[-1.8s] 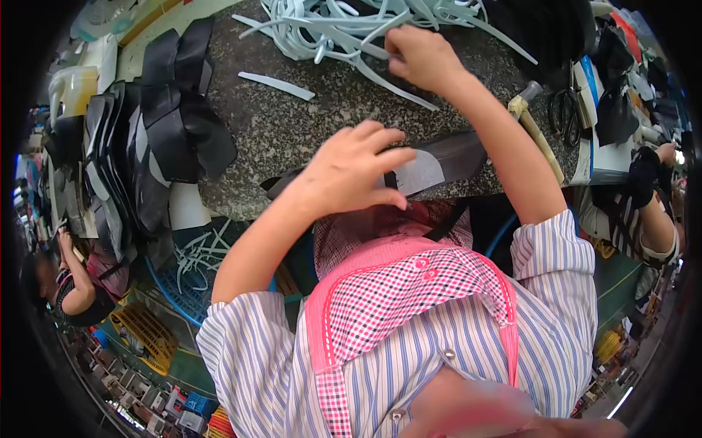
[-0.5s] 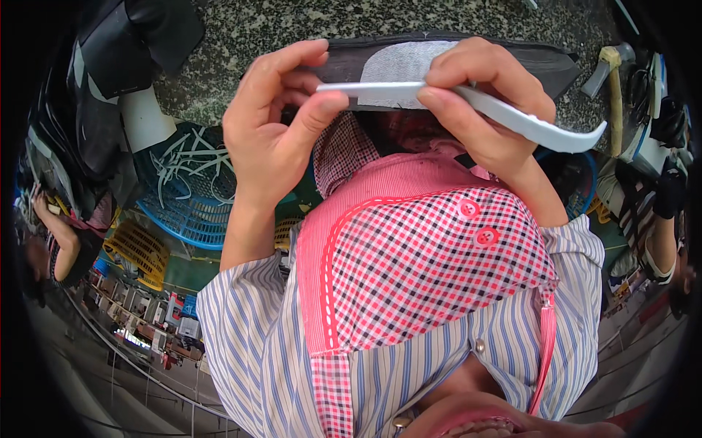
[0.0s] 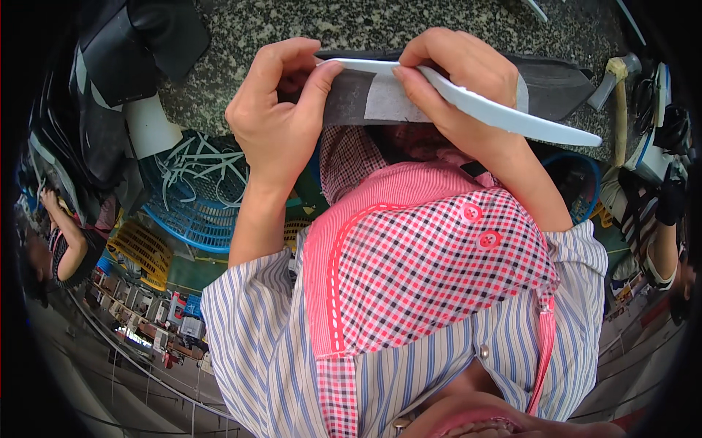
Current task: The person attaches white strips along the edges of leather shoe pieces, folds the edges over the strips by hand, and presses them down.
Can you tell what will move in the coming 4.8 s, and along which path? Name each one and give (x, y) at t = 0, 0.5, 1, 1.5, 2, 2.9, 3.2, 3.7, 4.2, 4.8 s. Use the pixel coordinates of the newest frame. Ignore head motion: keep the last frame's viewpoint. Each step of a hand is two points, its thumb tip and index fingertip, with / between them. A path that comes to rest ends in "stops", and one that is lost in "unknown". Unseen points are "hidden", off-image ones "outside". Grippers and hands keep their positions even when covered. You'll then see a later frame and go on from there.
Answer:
pale blue-white strip: (444, 88) (433, 83) (471, 66) (466, 53) (471, 55) (468, 60) (465, 56) (471, 57) (452, 60) hidden
black leather shoe piece with gray patch: (408, 93) (408, 93) (425, 92) (441, 96) (443, 94) (438, 93) (440, 88) (445, 86) (441, 84) (541, 104)
left hand: (336, 64)/(317, 47) (305, 68)/(305, 53) (368, 103)/(388, 72) (417, 104)/(433, 74) (430, 105)/(452, 72) (474, 106)/(497, 86) (481, 107)/(499, 77) (499, 95)/(529, 77) (499, 108)/(533, 68) (530, 38)/outside
right hand: (405, 70)/(419, 67) (406, 58)/(414, 56) (452, 67)/(460, 59) (458, 65)/(466, 53) (483, 67)/(491, 61) (524, 78)/(541, 67) (531, 70)/(543, 66) (549, 73)/(557, 66) (580, 87)/(582, 83) (533, 50)/(551, 43)

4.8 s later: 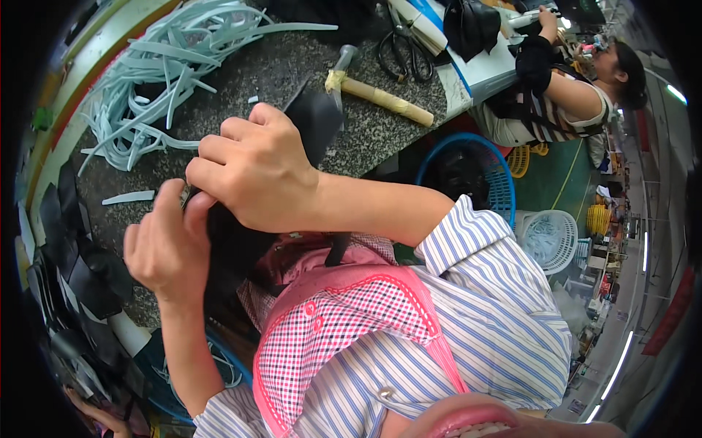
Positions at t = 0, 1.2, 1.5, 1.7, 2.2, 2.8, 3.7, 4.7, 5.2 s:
left hand: (200, 191)/(174, 176) (230, 235)/(225, 227) (235, 247)/(229, 230) (242, 244)/(233, 225) (263, 220)/(254, 201) (257, 183)/(253, 172) (279, 192)/(279, 192) (279, 207)/(274, 184) (189, 243)/(142, 179)
right hand: (214, 188)/(216, 175) (268, 231)/(256, 219) (279, 233)/(260, 219) (280, 226)/(257, 193) (294, 197)/(283, 186) (303, 175)/(286, 152) (293, 140)/(307, 136) (319, 133)/(303, 117) (266, 222)/(239, 195)

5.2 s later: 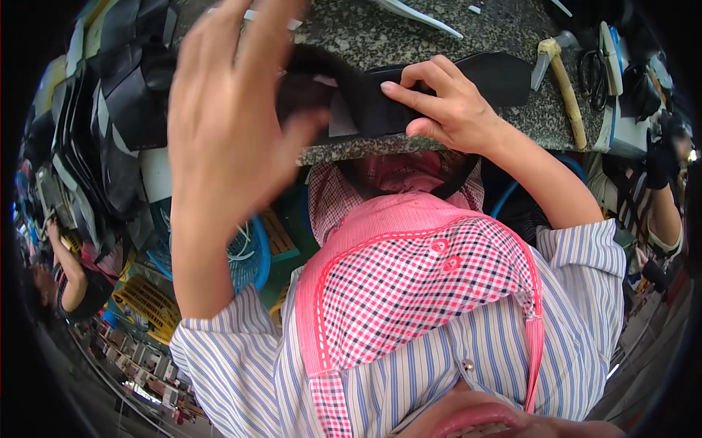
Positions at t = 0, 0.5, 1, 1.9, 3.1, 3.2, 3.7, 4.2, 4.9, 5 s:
black leather shoe piece with gray patch: (389, 104) (406, 106) (420, 111) (418, 115) (412, 115) (414, 112) (395, 110) (378, 113) (442, 59) (427, 46)
left hand: (328, 119)/(315, 0) (321, 122)/(321, 98) (295, 139)/(317, 118) (294, 153)/(294, 120) (329, 190)/(290, 130) (324, 180)/(291, 125) (402, 155)/(397, 140) (388, 158)/(379, 139) (419, 145)/(431, 111) (437, 144)/(434, 92)
right hand: (409, 136)/(389, 90) (375, 147)/(360, 98) (387, 145)/(357, 114) (356, 172)/(322, 125) (403, 162)/(365, 119) (432, 166)/(399, 120) (432, 150)/(428, 128) (450, 148)/(442, 131) (506, 146)/(488, 98) (471, 147)/(442, 87)

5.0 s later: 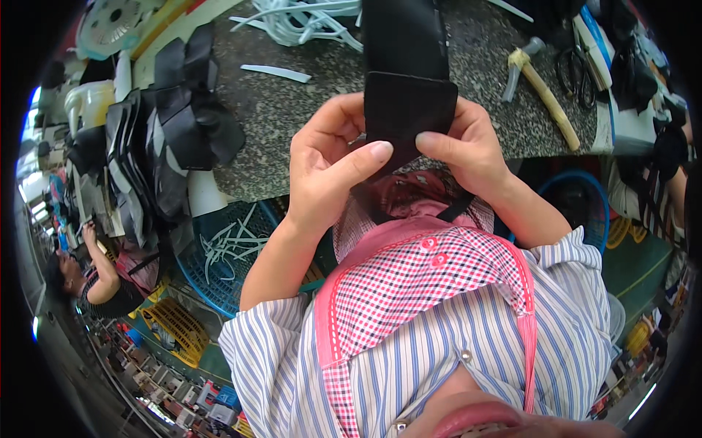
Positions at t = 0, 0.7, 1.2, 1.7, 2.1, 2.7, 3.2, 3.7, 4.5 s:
black leather shoe piece with gray patch: (408, 79) (358, 54) outside outside outside outside outside outside hidden
black leather shoe piece with gray patch: hidden hidden (188, 91) (204, 116) (205, 131) (286, 85) (366, 44) (454, 137) (403, 153)
black leather shoe piece with gray patch: hidden hidden hidden hidden hidden (252, 139) (311, 99) (278, 131) (203, 138)
left hand: (390, 138)/(388, 104) (324, 47)/(335, 24) (190, 121)/(155, 121) (188, 149)/(180, 140) (184, 155)/(183, 144) (211, 147)/(212, 114) (301, 137)/(275, 83) (202, 152)/(210, 123) (389, 178)/(396, 131)
right hand: (425, 141)/(405, 104) (401, 45)/(383, 30) unknown

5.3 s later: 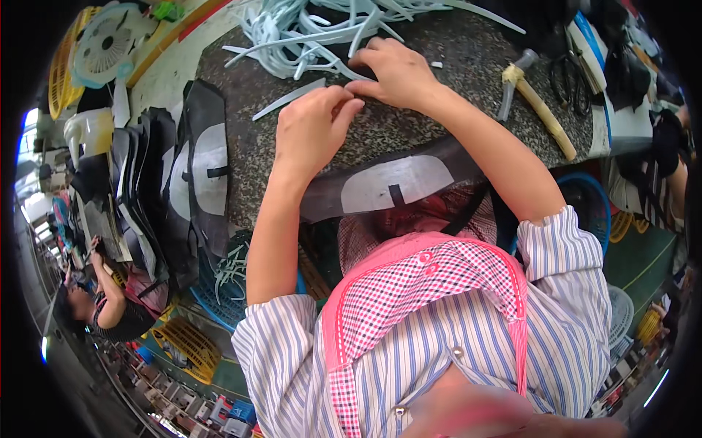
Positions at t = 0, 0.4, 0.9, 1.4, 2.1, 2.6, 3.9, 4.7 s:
pale blue-white strip: (329, 57) (377, 38) (344, 82) (262, 91) (287, 94) (298, 89) (310, 78) (337, 53)
pale blue-white strips stuck together: hidden (379, 38) (353, 81) (278, 79) (302, 85) (309, 82) (316, 70) (307, 59)
left hand: (357, 113)/(346, 103) (341, 91)/(328, 77) (350, 91)/(342, 67) (251, 93)/(243, 69) (283, 97)/(272, 90) (281, 85)/(290, 83) (297, 78)/(299, 80) (286, 72)/(289, 79)
right hand: (358, 83)/(364, 64) (404, 102)/(405, 89) (325, 61)/(310, 38) (269, 103)/(267, 83) (293, 84)/(292, 82) (301, 74)/(302, 75) (315, 72)/(319, 74) (343, 39)/(355, 45)

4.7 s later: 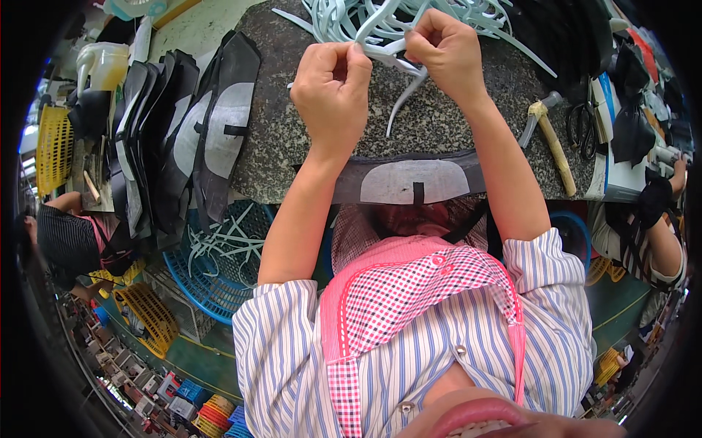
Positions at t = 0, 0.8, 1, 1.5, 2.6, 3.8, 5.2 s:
pale blue-white strip: (397, 47) (418, 24) (424, 25) (465, 88) (419, 178) (421, 165) (413, 167)
pale blue-white strips stuck together: (362, 44) (330, 30) (316, 31) (299, 59) (277, 86) stops
left hand: (353, 47)/(352, 55) (292, 38)/(310, 25) (276, 40)/(291, 29) (293, 67)/(283, 63) (343, 165)/(336, 155) (377, 195)/(391, 170) (441, 192)/(449, 174)
right hand: (408, 36)/(416, 45) (465, 29)/(447, 28) (477, 32)/(462, 33) (505, 74)/(478, 66) (396, 172)/(403, 170) (417, 164)/(422, 160) (472, 164)/(477, 157)

